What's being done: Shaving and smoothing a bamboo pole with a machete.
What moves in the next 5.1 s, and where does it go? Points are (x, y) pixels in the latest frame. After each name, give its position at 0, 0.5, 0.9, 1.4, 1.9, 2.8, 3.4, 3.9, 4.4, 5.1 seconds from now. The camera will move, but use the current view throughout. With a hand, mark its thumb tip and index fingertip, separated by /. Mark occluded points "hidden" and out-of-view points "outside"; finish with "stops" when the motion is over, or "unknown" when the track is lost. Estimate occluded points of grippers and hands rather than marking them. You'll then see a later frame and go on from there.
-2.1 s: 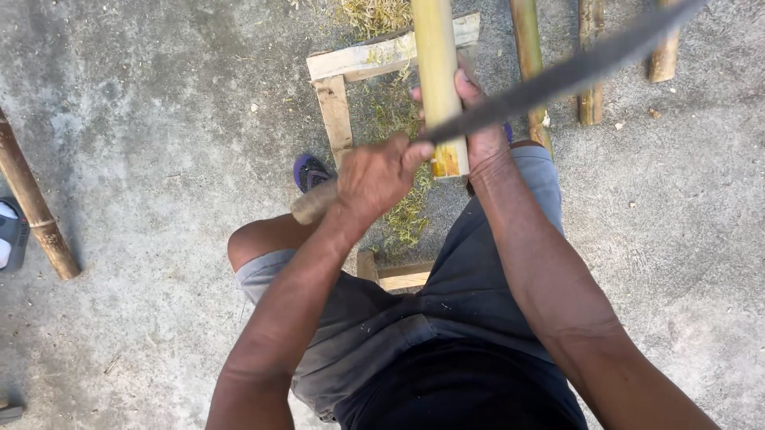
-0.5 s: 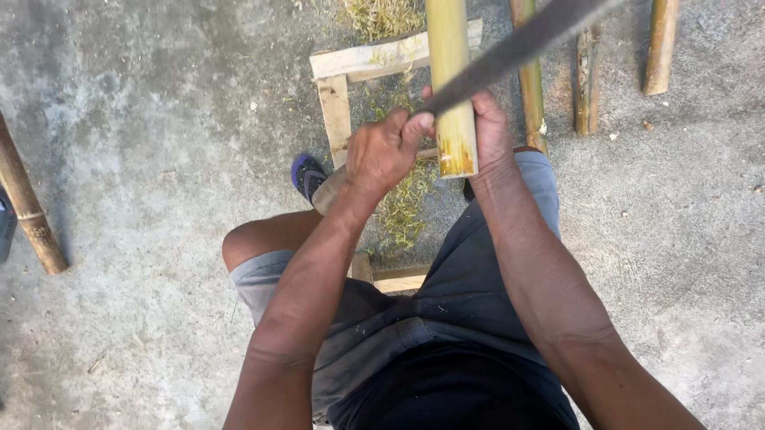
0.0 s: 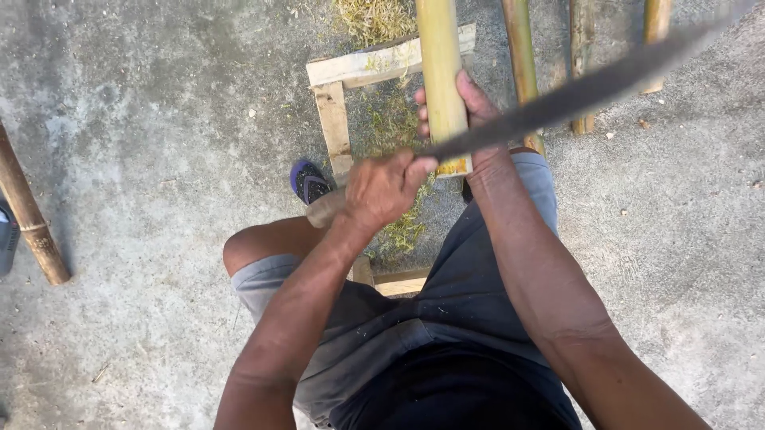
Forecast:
machete with wooden handle: (520, 122) (528, 177) (474, 81) (500, 99) (479, 80) (498, 97) (468, 68) (478, 82) (507, 110) (496, 99)
left hand: (428, 159)/(409, 169) (443, 203)/(416, 210) (419, 136)/(408, 156) (431, 150)/(414, 165) (422, 124)/(409, 144) (429, 139)/(413, 159) (423, 128)/(413, 153) (419, 148)/(417, 166) (432, 156)/(414, 170) (425, 155)/(413, 169)
right hand: (467, 76)/(435, 76) (477, 70)/(437, 70) (475, 87)/(445, 86) (473, 80)/(439, 85) (466, 87)/(433, 91) (478, 76)/(440, 78) (472, 79)/(441, 75) (481, 69)/(443, 69) (476, 69)/(436, 74) (475, 65)/(434, 72)

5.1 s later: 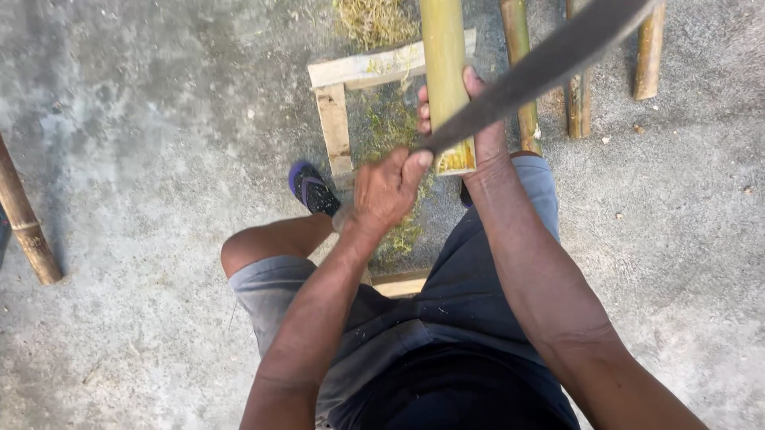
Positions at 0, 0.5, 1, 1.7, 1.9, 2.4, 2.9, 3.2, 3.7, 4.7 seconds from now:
machete with wooden handle: (498, 100) (469, 73) (468, 86) (457, 56) (467, 54) (468, 60) (499, 93) (485, 75) (477, 70) (460, 68)
pale shaved bamboo pole: (447, 78) (443, 76) (457, 70) (448, 78) (451, 78) (443, 76) (440, 74) (441, 77) (435, 74) (422, 66)
left hand: (428, 154)/(414, 168) (419, 135)/(406, 153) (418, 159)/(408, 182) (416, 98)/(398, 122) (423, 94)/(400, 114) (419, 104)/(405, 125) (430, 130)/(408, 142) (422, 125)/(405, 142) (414, 116)/(395, 131) (401, 138)/(388, 153)
right hand: (478, 66)/(437, 72) (470, 71)/(434, 75) (481, 73)/(444, 64) (475, 71)/(436, 85) (483, 68)/(440, 86) (471, 72)/(431, 83) (468, 71)/(432, 81) (467, 74)/(431, 80) (464, 76)/(426, 86) (443, 62)/(415, 69)

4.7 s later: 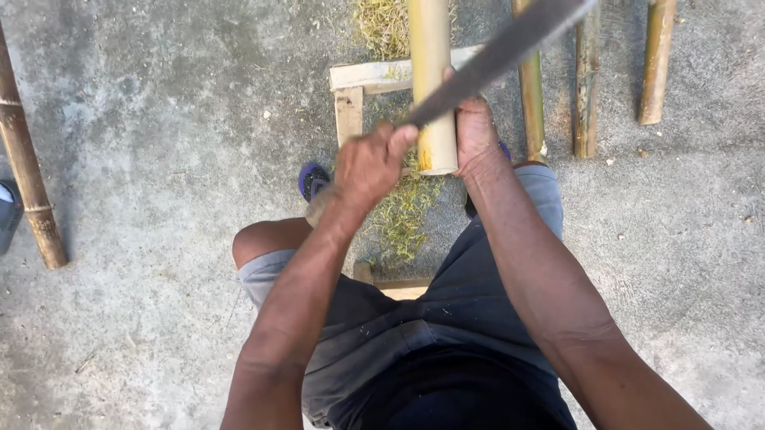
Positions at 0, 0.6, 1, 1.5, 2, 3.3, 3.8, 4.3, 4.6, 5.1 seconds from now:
machete with wooden handle: (470, 79) (451, 68) (498, 113) (466, 84) (442, 89) (365, 155) (363, 157) (358, 153) (370, 157) (455, 116)
pale shaved bamboo pole: (433, 78) (428, 77) (436, 72) (429, 79) (431, 74) (399, 115) (409, 99) (408, 104) (416, 100) (440, 88)
left hand: (411, 140)/(396, 157) (403, 133)/(391, 150) (411, 157)/(393, 169) (407, 144)/(392, 161) (414, 170)/(414, 186) (372, 189)/(374, 205) (369, 194)/(374, 204) (365, 188)/(369, 206) (372, 194)/(379, 212) (426, 161)/(412, 179)
right hand: (453, 73)/(427, 79) (449, 67)/(423, 73) (456, 63)/(424, 75) (448, 69)/(419, 77) (458, 67)/(427, 71) (426, 199)/(434, 178) (401, 170)/(409, 168) (426, 201)/(417, 184) (424, 193)/(407, 193) (449, 171)/(448, 169)

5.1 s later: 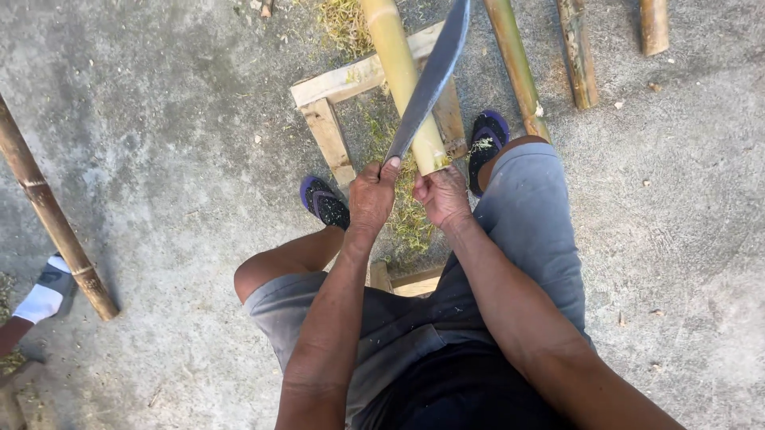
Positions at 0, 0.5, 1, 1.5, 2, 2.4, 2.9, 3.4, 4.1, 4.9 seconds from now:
machete with wooden handle: (418, 107) (410, 85) (416, 82) (466, 116) (421, 80) (428, 87) (427, 91) (439, 116) (434, 119) (440, 115)
pale shaved bamboo pole: (403, 78) (393, 75) (406, 76) (409, 73) (423, 67) (431, 65) (404, 78) (397, 83) stops
left hand: (397, 160)/(389, 179) (376, 135)/(368, 157) (382, 123)/(366, 136) (414, 147)/(397, 158) (394, 127)/(383, 147) (402, 132)/(390, 151) (403, 129)/(387, 146) (401, 152)/(386, 165) (397, 161)/(383, 177) (398, 154)/(381, 166)
right hand: (426, 164)/(426, 161) (412, 153)/(413, 125) (422, 147)/(419, 131) (426, 143)/(424, 140) (444, 153)/(431, 121) (470, 120)/(437, 119) (449, 124)/(418, 125) (438, 129)/(416, 126) (437, 134)/(414, 130) (434, 129)/(410, 129)

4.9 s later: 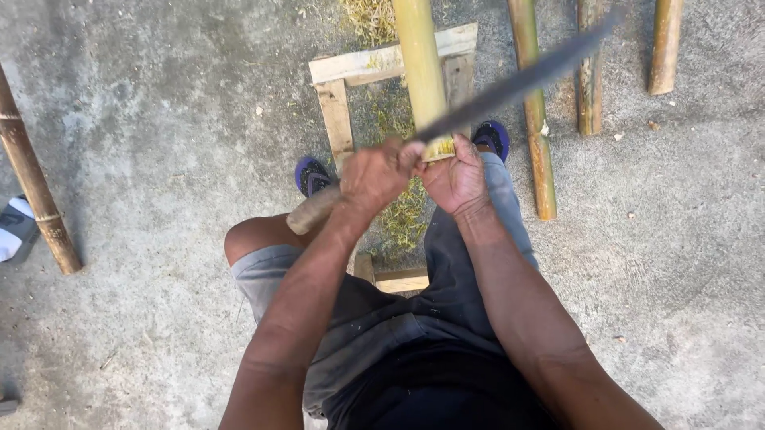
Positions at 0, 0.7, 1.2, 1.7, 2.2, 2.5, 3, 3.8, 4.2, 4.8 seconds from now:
machete with wooden handle: (469, 110) (449, 93) (456, 103) (446, 106) (446, 108) (427, 97) (436, 109) (383, 104) (457, 93) (495, 129)
pale shaved bamboo pole: (423, 72) (424, 67) (423, 62) (421, 69) (418, 69) (413, 67) (413, 68) (452, 62) (437, 65) (442, 66)
left hand: (423, 141)/(400, 152) (417, 147)/(398, 158) (418, 149)/(398, 160) (418, 150)/(403, 164) (419, 157)/(405, 164) (413, 144)/(400, 162) (416, 157)/(407, 166) (383, 172)/(388, 197) (421, 141)/(408, 158) (433, 147)/(418, 156)
right hand: (459, 123)/(435, 120) (455, 120)/(433, 118) (455, 120)/(434, 113) (454, 123)/(431, 117) (450, 124)/(431, 119) (448, 121)/(426, 113) (446, 125)/(420, 122) (491, 106)/(445, 91) (469, 105)/(442, 107) (476, 104)/(445, 108)

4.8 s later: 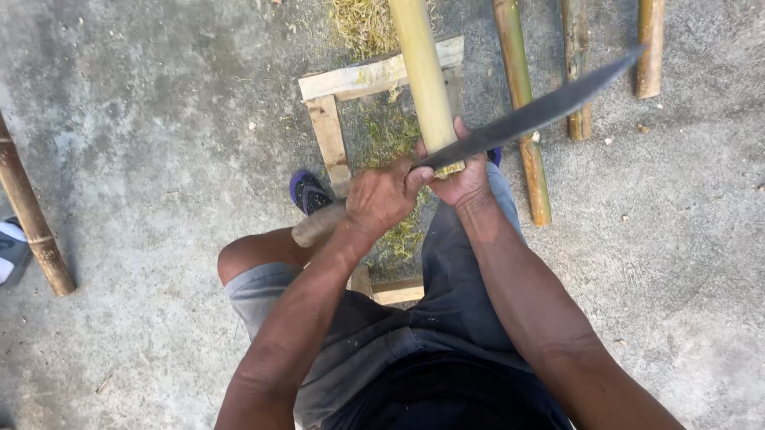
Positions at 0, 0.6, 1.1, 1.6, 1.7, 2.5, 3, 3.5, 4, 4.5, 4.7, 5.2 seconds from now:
machete with wooden handle: (482, 139) (447, 104) (470, 127) (456, 108) (449, 101) (478, 139) (487, 145) (463, 108) (453, 104) (456, 109) (475, 119) (454, 107)
left hand: (421, 158)/(408, 167) (417, 154)/(401, 171) (424, 164)/(403, 168) (415, 156)/(401, 168) (412, 142)/(397, 157) (426, 162)/(404, 171) (431, 175)/(410, 182) (424, 147)/(406, 157) (419, 151)/(407, 165) (423, 156)/(404, 169) (425, 158)/(408, 168) (424, 157)/(412, 168)

